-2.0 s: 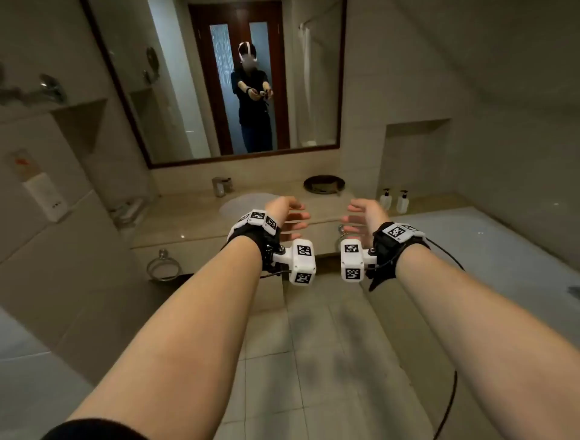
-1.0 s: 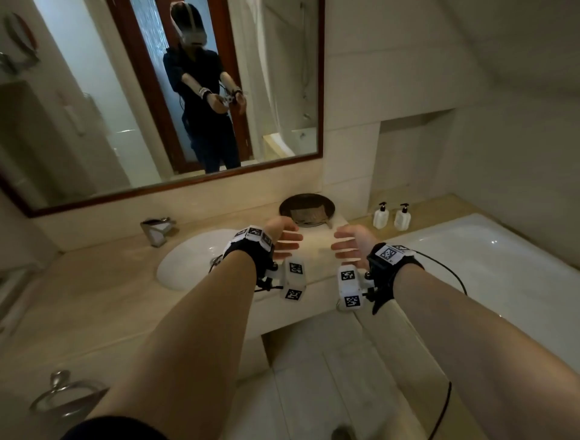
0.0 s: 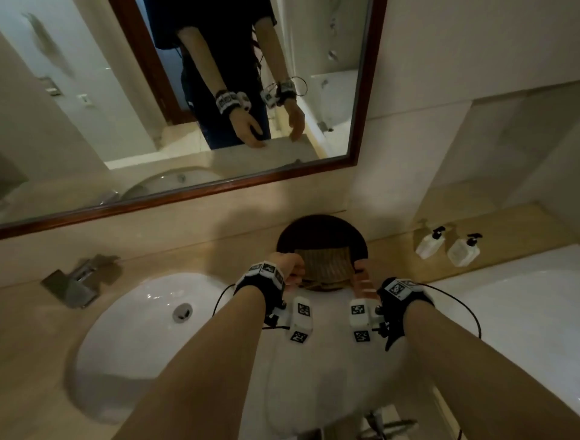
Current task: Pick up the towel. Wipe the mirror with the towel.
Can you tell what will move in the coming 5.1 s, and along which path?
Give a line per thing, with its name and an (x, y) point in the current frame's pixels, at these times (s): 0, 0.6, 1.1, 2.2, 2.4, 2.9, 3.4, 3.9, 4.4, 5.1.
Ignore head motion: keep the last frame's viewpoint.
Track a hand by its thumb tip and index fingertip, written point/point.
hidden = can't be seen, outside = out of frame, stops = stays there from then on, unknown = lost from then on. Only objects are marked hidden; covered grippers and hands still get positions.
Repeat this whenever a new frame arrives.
brown towel: (324, 266) (325, 269) (326, 270) (318, 134) (305, 65) (290, 3) outside outside outside outside
left hand: (302, 262)/(305, 269) (310, 248)/(307, 240) (305, 253)/(305, 250) (291, 111)/(291, 109) (266, 40)/(268, 38) outside outside (322, 4)/outside (327, 1)/outside (365, 28)/outside
right hand: (353, 266)/(350, 273) (344, 248)/(347, 246) (345, 250)/(345, 251) (340, 123)/(345, 121) (327, 57)/(334, 54) outside outside outside outside outside

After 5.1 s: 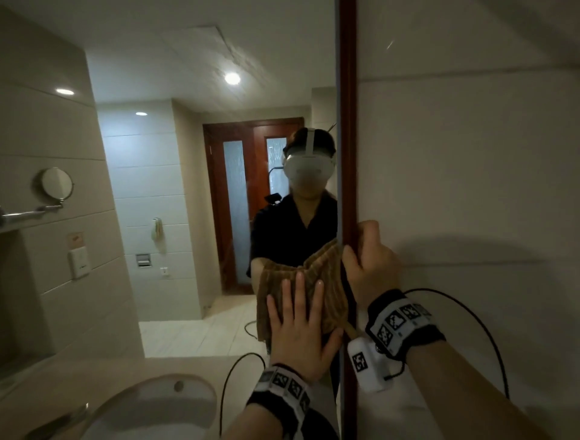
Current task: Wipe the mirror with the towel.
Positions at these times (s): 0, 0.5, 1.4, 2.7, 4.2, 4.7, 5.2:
brown towel: (302, 293) (305, 301) (260, 76) (254, 75) (193, 55) (229, 73) (226, 71)
left hand: (338, 329)/(314, 281) (340, 345)/(327, 290) (294, 105)/(283, 57) (296, 105)/(281, 53) (237, 79)/(217, 27) (262, 111)/(259, 56) (257, 116)/(260, 62)
right hand: (349, 245)/(352, 234) (346, 151)/(356, 148) (342, 55)/(356, 84) (345, 61)/(351, 92) (347, 66)/(348, 82) (345, 62)/(352, 95) (346, 62)/(353, 93)

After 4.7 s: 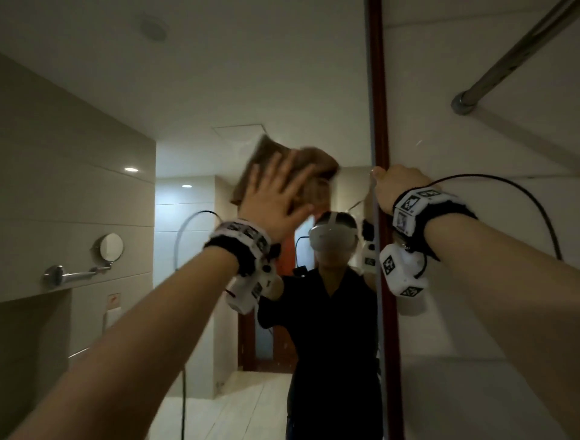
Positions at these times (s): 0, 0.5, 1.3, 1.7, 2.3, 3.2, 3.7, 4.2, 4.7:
brown towel: (285, 179) (284, 177) (277, 165) (259, 137) (264, 137) (334, 292) (322, 294) (274, 295) (294, 286)
left hand: (310, 206)/(310, 166) (305, 210)/(310, 170) (315, 190)/(300, 149) (294, 152)/(280, 114) (303, 145)/(278, 109) (337, 334)/(361, 293) (338, 336)/(346, 289) (310, 327)/(295, 288) (328, 320)/(314, 273)
right hand: (380, 172)/(387, 196) (381, 172)/(387, 193) (378, 171)/(385, 193) (377, 167)/(386, 191) (375, 167)/(386, 190) (375, 167)/(384, 192) (379, 173)/(385, 190) (375, 169)/(388, 194) (383, 265)/(396, 265)

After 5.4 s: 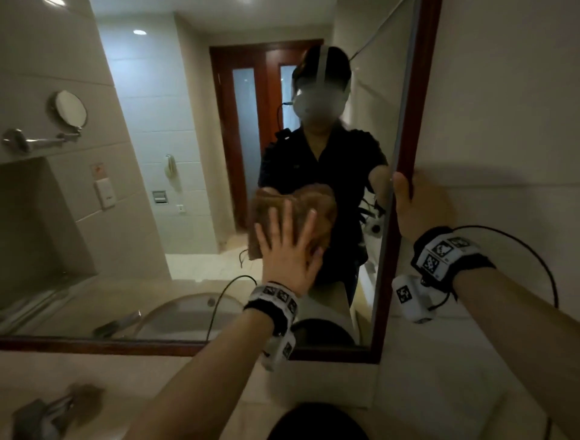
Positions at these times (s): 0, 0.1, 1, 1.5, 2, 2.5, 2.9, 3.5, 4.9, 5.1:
brown towel: (292, 221) (333, 276) (343, 322) (356, 231) (293, 217) (269, 245) (254, 282) (245, 246) (247, 251) (232, 190)
left hand: (321, 251)/(313, 211) (329, 307)/(352, 274) (350, 348)/(360, 317) (378, 262)/(376, 226) (314, 240)/(302, 207) (286, 268)/(279, 235) (269, 303)/(265, 270) (264, 267)/(257, 235) (263, 271)/(261, 238) (255, 208)/(249, 173)
right hand: (398, 172)/(402, 191) (395, 196)/(400, 219) (397, 203)/(402, 225) (396, 211)/(399, 224) (393, 213)/(396, 228) (389, 267)/(393, 281) (382, 266)/(391, 273) (383, 264)/(382, 276) (394, 227)/(404, 241) (391, 228)/(402, 238)

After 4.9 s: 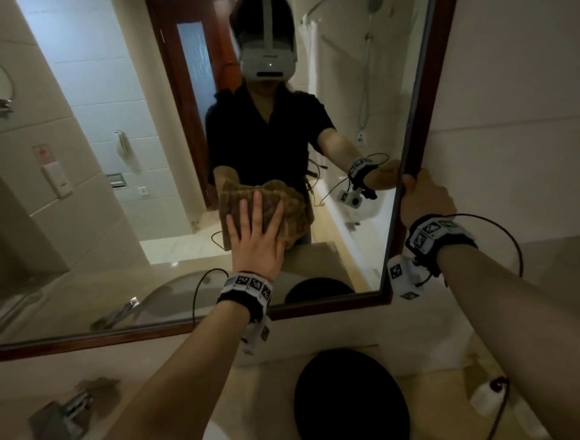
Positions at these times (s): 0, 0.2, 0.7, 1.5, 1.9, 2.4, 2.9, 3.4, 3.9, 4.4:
brown towel: (265, 215) (248, 150) (261, 272) (276, 312) (276, 310) (295, 315) (260, 322) (244, 317) (240, 310) (185, 304)
left hand: (282, 234)/(278, 200) (276, 168)/(265, 130) (277, 294)/(275, 261) (293, 333)/(288, 304) (263, 341)/(268, 330) (212, 367)/(193, 327) (197, 376)/(191, 329) (167, 383)/(181, 334) (143, 387)/(156, 336) (119, 389)/(140, 352)
right hand: (410, 174)/(417, 187) (408, 174)/(415, 184) (410, 173)/(419, 180) (298, 318)/(297, 320) (269, 316)/(271, 306) (253, 341)/(282, 313) (225, 335)/(249, 315) (216, 324)/(246, 309) (209, 318)/(237, 301) (156, 323)/(176, 296)

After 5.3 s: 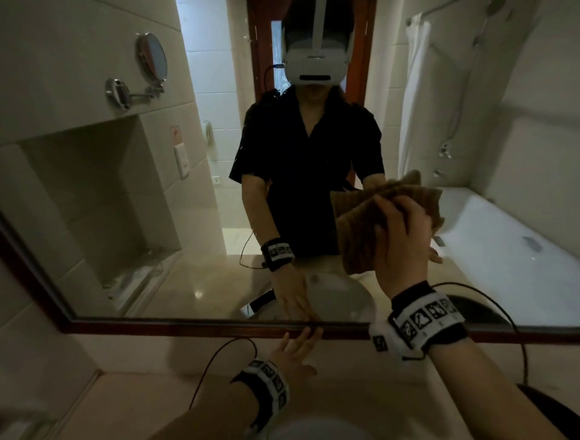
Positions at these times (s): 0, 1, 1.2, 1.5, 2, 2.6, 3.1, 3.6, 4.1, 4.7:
brown towel: (387, 224) (355, 184) (386, 118) (362, 175) (326, 215) (303, 242) (257, 200) (269, 279) (234, 277) (193, 268)
left hand: (318, 367)/(321, 330) (318, 389)/(319, 349) (309, 381)/(317, 332) (306, 374)/(321, 331) (309, 369)/(318, 332) (273, 373)/(291, 351) (244, 372)/(262, 351) (229, 377)/(247, 352) (210, 362)/(228, 336) (196, 364)/(217, 333)
right hand: (379, 224)/(381, 199) (331, 206)/(324, 165) (339, 143)/(363, 94) (332, 195)/(331, 152) (301, 238)/(294, 203) (278, 261)/(273, 229) (224, 230)/(218, 196) (254, 318)/(230, 286) (217, 320)/(196, 288) (172, 305)/(157, 269)

